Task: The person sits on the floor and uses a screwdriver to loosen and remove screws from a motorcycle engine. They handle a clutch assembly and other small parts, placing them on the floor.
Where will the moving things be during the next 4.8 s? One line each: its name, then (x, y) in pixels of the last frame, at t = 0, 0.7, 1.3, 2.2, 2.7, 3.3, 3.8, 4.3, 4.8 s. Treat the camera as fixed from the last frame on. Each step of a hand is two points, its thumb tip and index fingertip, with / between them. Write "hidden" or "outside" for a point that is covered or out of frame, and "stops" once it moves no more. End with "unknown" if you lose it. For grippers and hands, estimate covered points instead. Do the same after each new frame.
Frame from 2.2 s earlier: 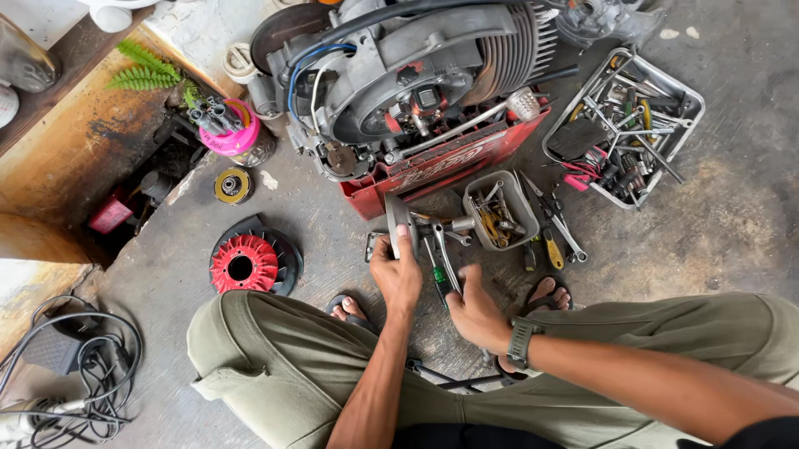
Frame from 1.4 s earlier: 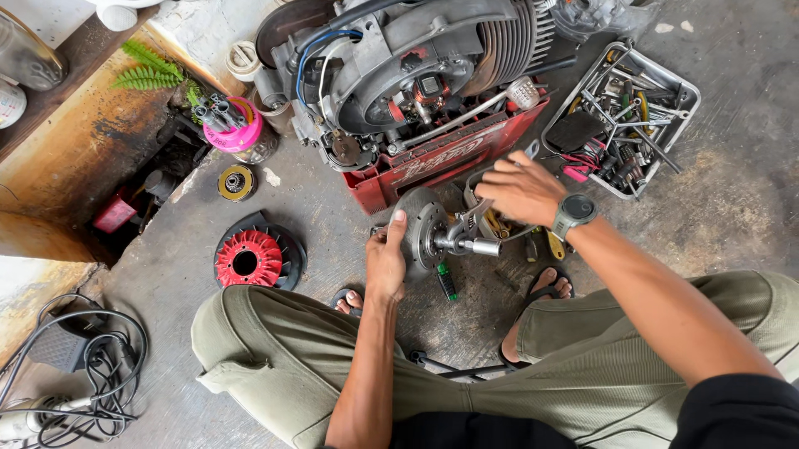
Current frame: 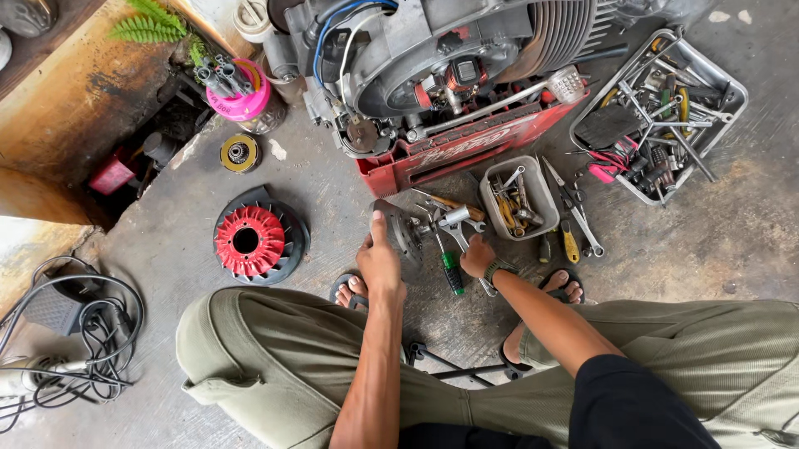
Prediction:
round metal flywheel: (398, 234) (427, 224) (427, 226) (420, 230) (417, 229) (415, 230) (410, 235) (396, 246) (384, 241)
silver adjustable wrench: (467, 247) (475, 297) stops
metal socket-shaped puller tool: (449, 218) (464, 239) (456, 239) (454, 242) (449, 241) (448, 240) (448, 241) hidden hidden
left hand: (381, 218)/(386, 232) (426, 215)/(429, 241) (429, 229)/(425, 252) (421, 227)/(419, 252) (416, 226)/(416, 250) (414, 226)/(415, 249) (408, 226)/(411, 250) (387, 225)/(397, 254) (358, 220)/(374, 232)
right hand: (464, 255)/(472, 244) (457, 247)/(455, 222) (464, 243)/(465, 260) (452, 249)/(447, 230) (451, 249)/(448, 235) (451, 252)/(445, 242) (452, 247)/(447, 238) (465, 240)/(467, 217) (456, 235)/(465, 213)

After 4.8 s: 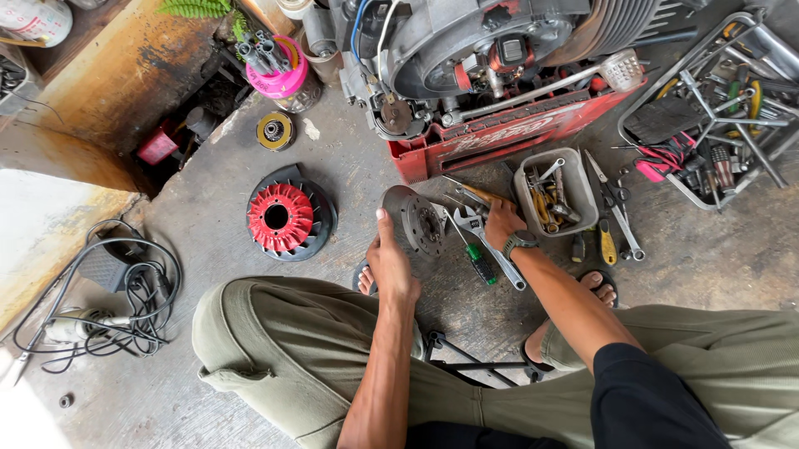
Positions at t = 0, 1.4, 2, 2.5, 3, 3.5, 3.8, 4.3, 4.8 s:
round metal flywheel: (415, 222) (350, 241) (350, 239) (297, 202) (302, 196) (353, 198) (356, 191) (359, 191) (349, 186)
left hand: (390, 199)/(405, 213) (269, 234)/(320, 221) (271, 233)/(319, 219) (301, 234)/(272, 223) (277, 161)/(291, 185) (362, 201)/(332, 179) (361, 196)/(336, 189) (365, 193)/(344, 184) (358, 196)/(333, 175)
right hand: (488, 223)/(499, 201) (389, 210)/(373, 191) (385, 208)/(372, 187) (341, 154)/(307, 181) (331, 191)/(336, 178) (369, 194)/(389, 195) (363, 191)/(386, 188) stops

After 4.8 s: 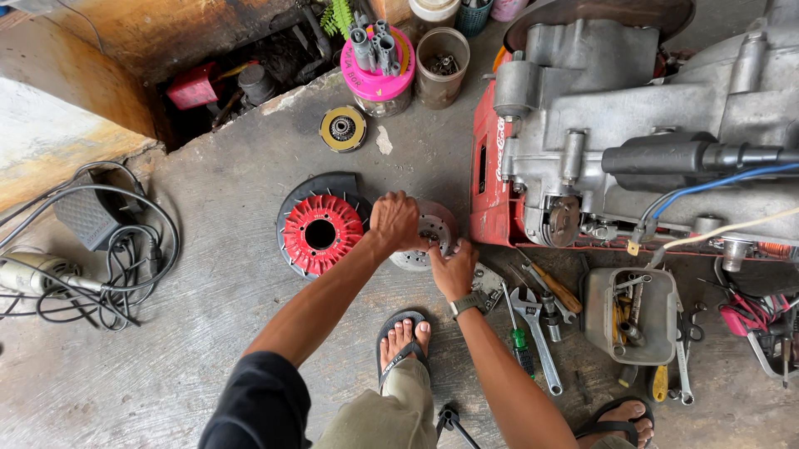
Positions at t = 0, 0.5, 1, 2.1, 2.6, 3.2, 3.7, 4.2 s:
round metal flywheel: (422, 234) (424, 234) (424, 232) (424, 238) (425, 238) (433, 257) stops
left hand: (429, 250)/(406, 213) (430, 250)/(425, 249) (415, 259)/(420, 257) (399, 179)/(394, 178) (400, 178)/(391, 182) (378, 187)/(383, 168) (753, 285)/(654, 178) (528, 293)/(540, 292)
right hand: (432, 248)/(457, 245) (446, 244)/(444, 240) (436, 255)/(457, 245) (442, 266)/(459, 249) (442, 266)/(459, 250) (468, 313)/(472, 299) (665, 357)/(652, 360) (506, 353)/(522, 337)

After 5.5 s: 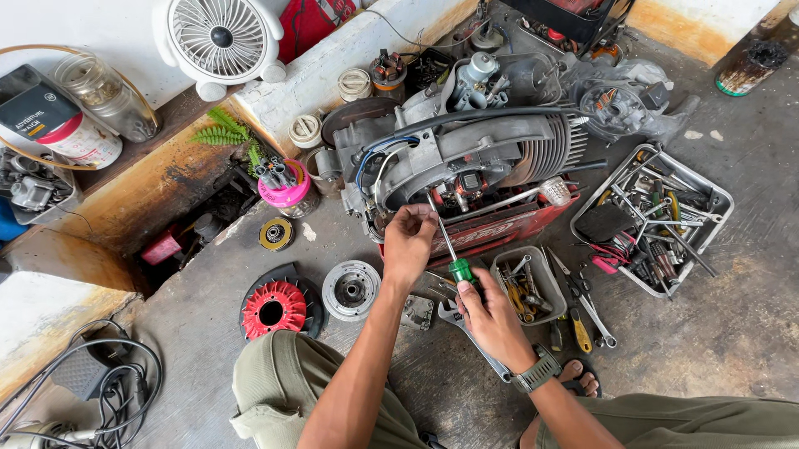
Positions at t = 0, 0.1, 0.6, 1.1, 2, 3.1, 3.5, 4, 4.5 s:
left hand: (434, 216)/(434, 212) (434, 215)/(434, 212) (435, 213)/(433, 211) (434, 213)/(432, 209) (389, 208)/(380, 196) (412, 221)/(409, 220) (445, 218)/(446, 224) (439, 220)/(447, 221) (438, 221)/(451, 219)
right hand: (461, 285)/(456, 284) (460, 283)/(455, 282) (461, 280)/(457, 293) (462, 278)/(453, 291) (464, 266)/(431, 284) (450, 282)/(445, 282) (450, 292)/(467, 269) (459, 287)/(456, 279) (451, 296)/(467, 270)

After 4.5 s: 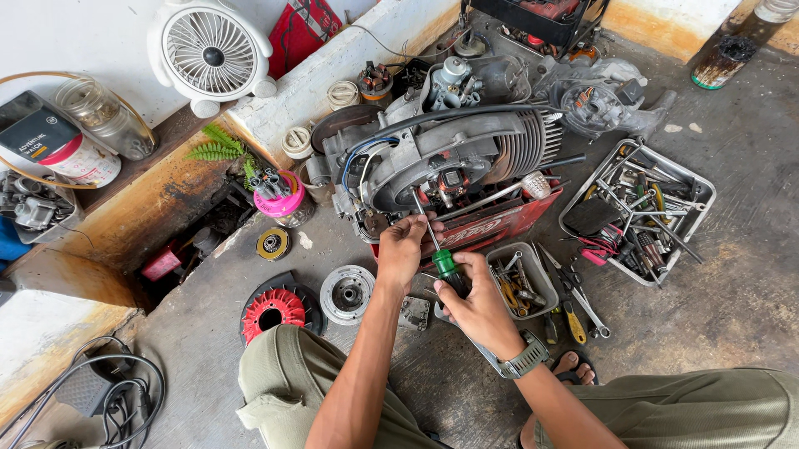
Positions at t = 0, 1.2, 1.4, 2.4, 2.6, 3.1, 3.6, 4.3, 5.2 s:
green and black screwdriver: (442, 258) (494, 250) (500, 247) (497, 240) (495, 241) (495, 239) (498, 237) (497, 241) (494, 243)
left hand: (424, 217)/(436, 215) (481, 215)/(489, 220) (485, 213)/(490, 217) (483, 209)/(487, 211) (483, 206)/(486, 208) (482, 205)/(485, 211) (485, 207)/(492, 213) (490, 203)/(493, 207) (488, 200)/(491, 203)
right hand: (438, 286)/(453, 262) (504, 263)/(494, 246) (512, 256)/(498, 243) (507, 249)/(494, 239) (508, 248)/(488, 243) (503, 237)/(483, 261) (496, 243)/(504, 259) (517, 255)/(493, 262) (510, 260)/(491, 264)

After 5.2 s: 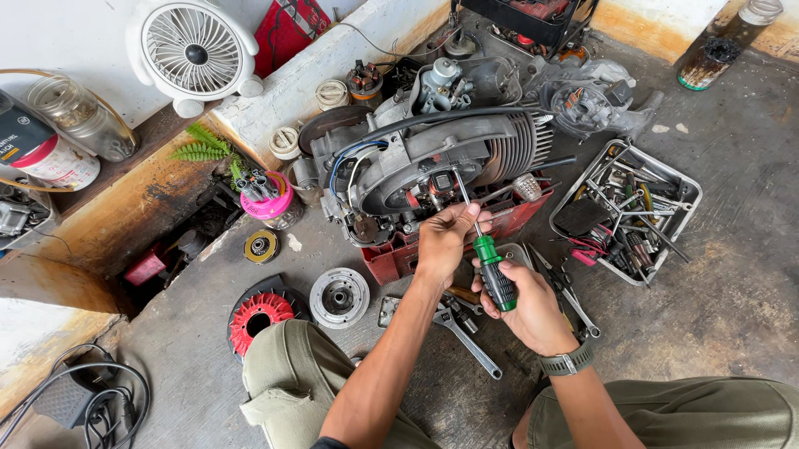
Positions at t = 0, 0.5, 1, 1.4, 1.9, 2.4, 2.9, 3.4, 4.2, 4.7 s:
green and black screwdriver: (484, 246) (490, 244) (489, 246) (493, 247) (492, 262) (489, 261) (479, 256) (476, 254) (469, 254) (464, 251)
left hand: (478, 202)/(481, 204) (477, 204)/(483, 205) (483, 206)/(482, 209) (480, 205)/(486, 207) (442, 205)/(444, 208) (433, 204)/(431, 203) (436, 208)/(439, 207) (437, 209)/(441, 202) (440, 207)/(440, 203) (436, 207)/(436, 209)
right hand: (501, 263)/(482, 267) (504, 261)/(488, 266) (496, 267)/(491, 262) (505, 264)/(490, 274) (499, 275)/(491, 295) (496, 274)/(488, 293) (488, 270)/(476, 281) (485, 270)/(473, 276) (478, 265)/(453, 273) (467, 255)/(451, 276)

